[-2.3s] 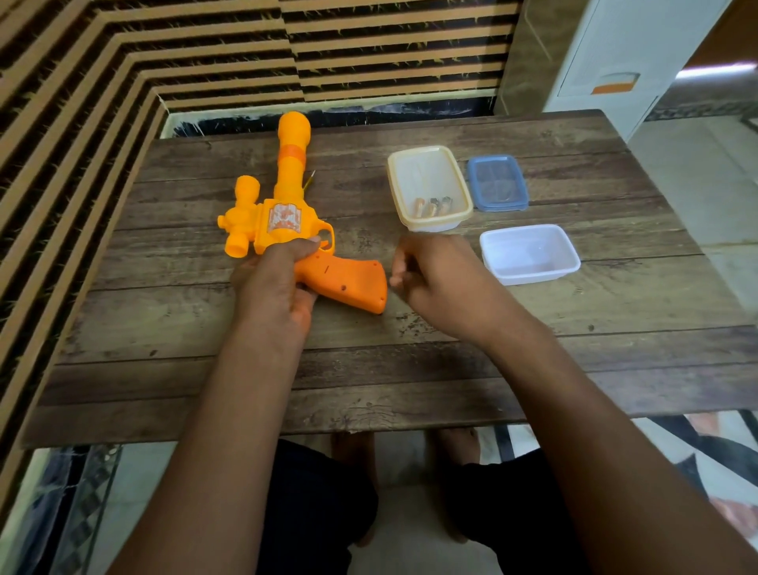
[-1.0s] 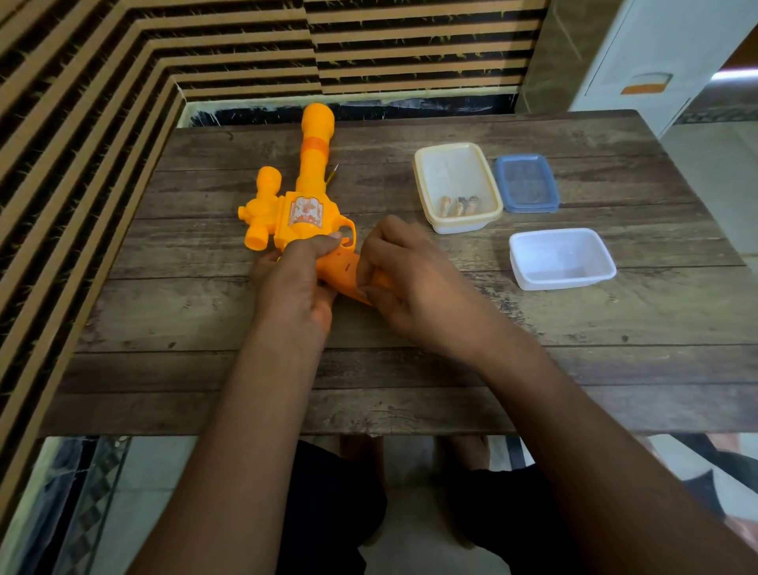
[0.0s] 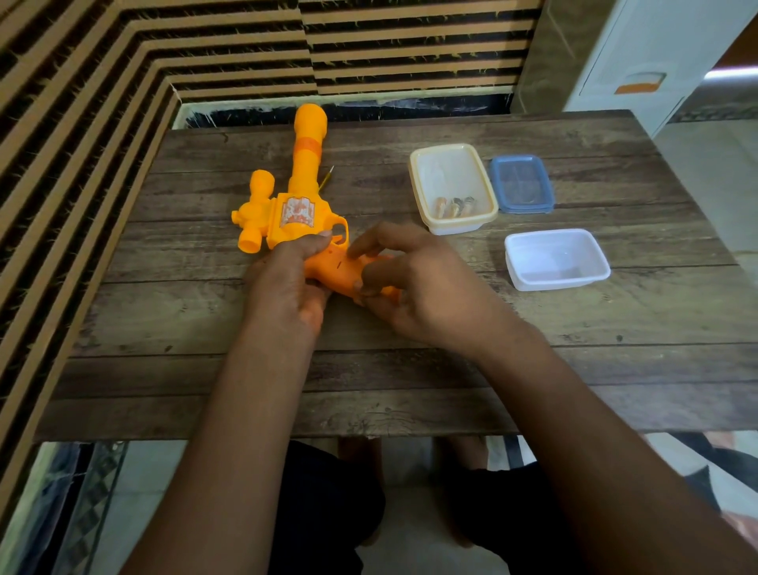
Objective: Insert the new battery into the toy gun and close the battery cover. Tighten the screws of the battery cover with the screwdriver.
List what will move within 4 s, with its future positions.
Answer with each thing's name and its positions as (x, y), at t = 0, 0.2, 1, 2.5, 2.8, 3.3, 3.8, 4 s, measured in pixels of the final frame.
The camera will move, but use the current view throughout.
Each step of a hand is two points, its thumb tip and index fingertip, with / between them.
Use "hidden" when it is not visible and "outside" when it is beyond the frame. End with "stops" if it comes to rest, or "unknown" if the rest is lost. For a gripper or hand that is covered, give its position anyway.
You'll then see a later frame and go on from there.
orange toy gun: (302, 219) (299, 219) (262, 222) (306, 215) stops
yellow screwdriver: (326, 178) (326, 178) (326, 178) (441, 181) (408, 206) (410, 209) (404, 205) (404, 206)
left hand: (332, 233)/(310, 224) (329, 236)/(311, 225) (284, 233)/(271, 227) (355, 231)/(346, 220) (356, 230)/(350, 228) (360, 232)/(343, 226) (359, 233)/(351, 226) (358, 234)/(352, 227)
right hand: (369, 301)/(369, 294) (363, 299)/(365, 293) (341, 220)/(310, 180) (436, 186)/(432, 184) (401, 207)/(399, 213) (404, 207)/(403, 211) (394, 209)/(395, 214) (393, 208)/(396, 214)

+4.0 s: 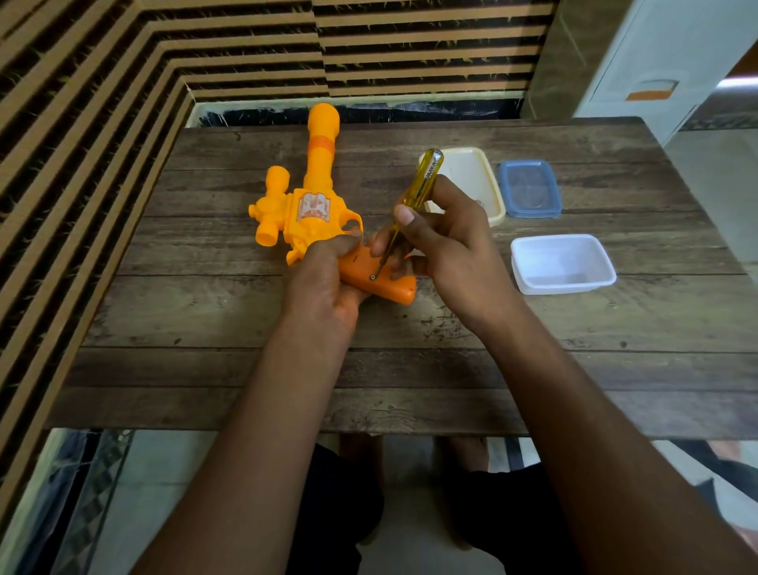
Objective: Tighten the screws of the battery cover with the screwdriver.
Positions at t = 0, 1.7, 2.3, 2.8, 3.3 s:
yellow screwdriver: (411, 206) (417, 204) (412, 206) (396, 214) (392, 227)
right hand: (401, 208)/(403, 214) (411, 203)/(412, 211) (402, 210)/(408, 215) (375, 236)/(399, 206) (400, 211)/(392, 165)

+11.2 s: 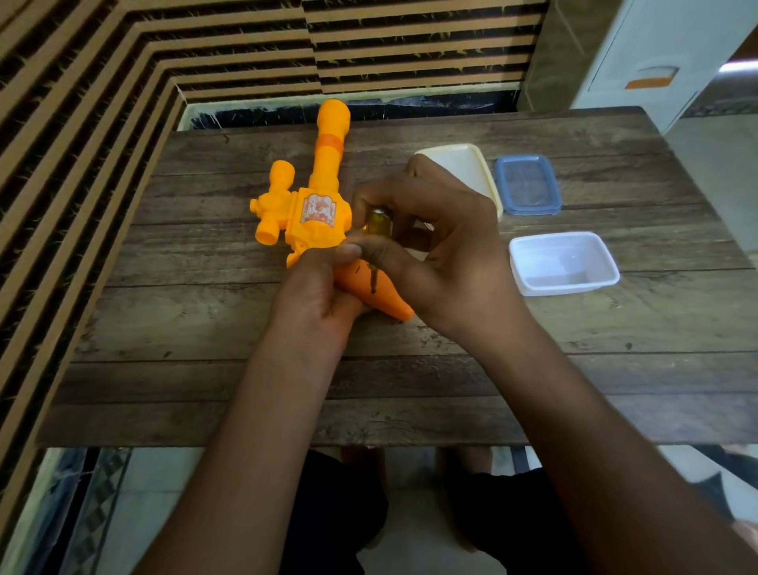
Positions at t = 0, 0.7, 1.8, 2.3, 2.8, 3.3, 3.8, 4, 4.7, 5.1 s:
orange toy gun: (320, 217) (318, 215) (319, 216) (317, 216) (322, 217) (322, 217) (321, 217) (321, 217) (306, 222) (296, 231)
yellow screwdriver: (377, 239) (382, 239) (371, 259) (358, 260) (369, 260) (369, 242) (372, 237) (373, 237) (396, 220) (368, 241)
left hand: (362, 257)/(374, 234) (362, 252)/(358, 228) (350, 253)/(363, 235) (357, 252)/(370, 235) (361, 257)/(361, 237) (361, 257)/(358, 231) (363, 253)/(360, 227) (360, 253)/(357, 232) (346, 256)/(330, 249) (332, 267)/(297, 297)
right hand: (356, 241)/(359, 223) (400, 203)/(379, 174) (359, 220)/(363, 208) (374, 236)/(339, 213) (386, 226)/(371, 184) (398, 229)/(362, 204) (398, 221)/(370, 193) (391, 218)/(368, 196) (420, 213)/(396, 198) (401, 256)/(372, 240)

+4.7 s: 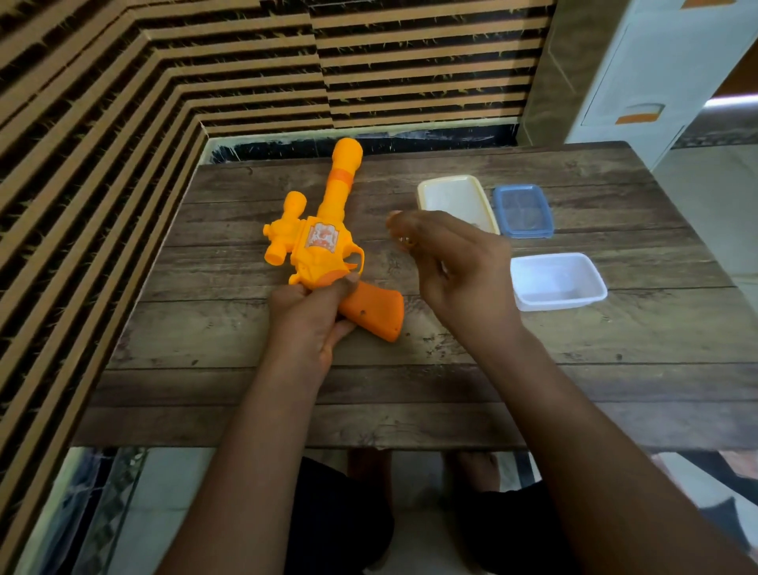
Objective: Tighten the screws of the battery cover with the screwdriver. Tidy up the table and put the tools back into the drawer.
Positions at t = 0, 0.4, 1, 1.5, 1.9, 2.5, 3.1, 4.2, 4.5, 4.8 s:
yellow screwdriver: (405, 241) (376, 261) (394, 255) (450, 242) stops
small white plastic container: (557, 281) (557, 281) (557, 281) (557, 281) (535, 287) (479, 296) (476, 292) (505, 300) (505, 299) (498, 300)
blue plastic lid: (523, 211) (523, 211) (523, 211) (523, 211) (523, 211) (523, 211) (519, 245) (494, 295) (496, 295) (488, 293)
left hand: (359, 274)/(344, 268) (346, 284)/(315, 310) (328, 263)/(310, 263) (403, 249)/(396, 242) (466, 258)/(464, 256) (441, 291)/(447, 287) (448, 285)/(441, 290) (479, 278)/(468, 300) (476, 280)/(468, 304) (460, 276)/(460, 298)
right hand: (425, 236)/(404, 223) (409, 274)/(382, 260) (429, 297)/(398, 283) (511, 243)/(504, 228) (546, 267)/(538, 248) (518, 255)/(515, 224) (514, 261)/(543, 246) (496, 268)/(528, 287) (506, 273)/(524, 290) (502, 273)/(524, 288)

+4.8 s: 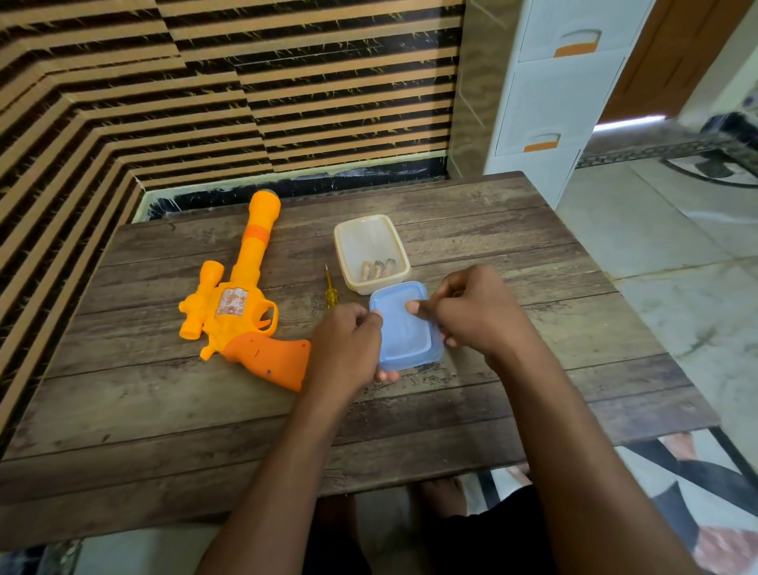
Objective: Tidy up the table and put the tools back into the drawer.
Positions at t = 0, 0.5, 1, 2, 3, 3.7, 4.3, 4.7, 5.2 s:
yellow screwdriver: (330, 289) (330, 289) (330, 289) (330, 289) (292, 256) (293, 164) outside hidden hidden
small white plastic container: (407, 331) (397, 320) (378, 310) (422, 300) (375, 288) (331, 161) outside hidden hidden
blue plastic lid: (403, 324) (396, 314) (380, 306) (419, 296) (381, 283) (338, 191) outside hidden hidden
cream container with batteries: (371, 253) (371, 253) (371, 253) (371, 253) (371, 253) (367, 246) outside hidden hidden
left hand: (374, 312)/(378, 332) (358, 292)/(362, 310) (338, 264)/(357, 302) (342, 263)/(320, 281) (319, 265)/(334, 256) (323, 189)/(325, 197) outside unknown
right hand: (412, 304)/(434, 315) (403, 288)/(416, 287) (390, 270)/(393, 277) (434, 241)/(449, 291) (402, 228)/(406, 281) (380, 245)/(406, 265) outside unknown

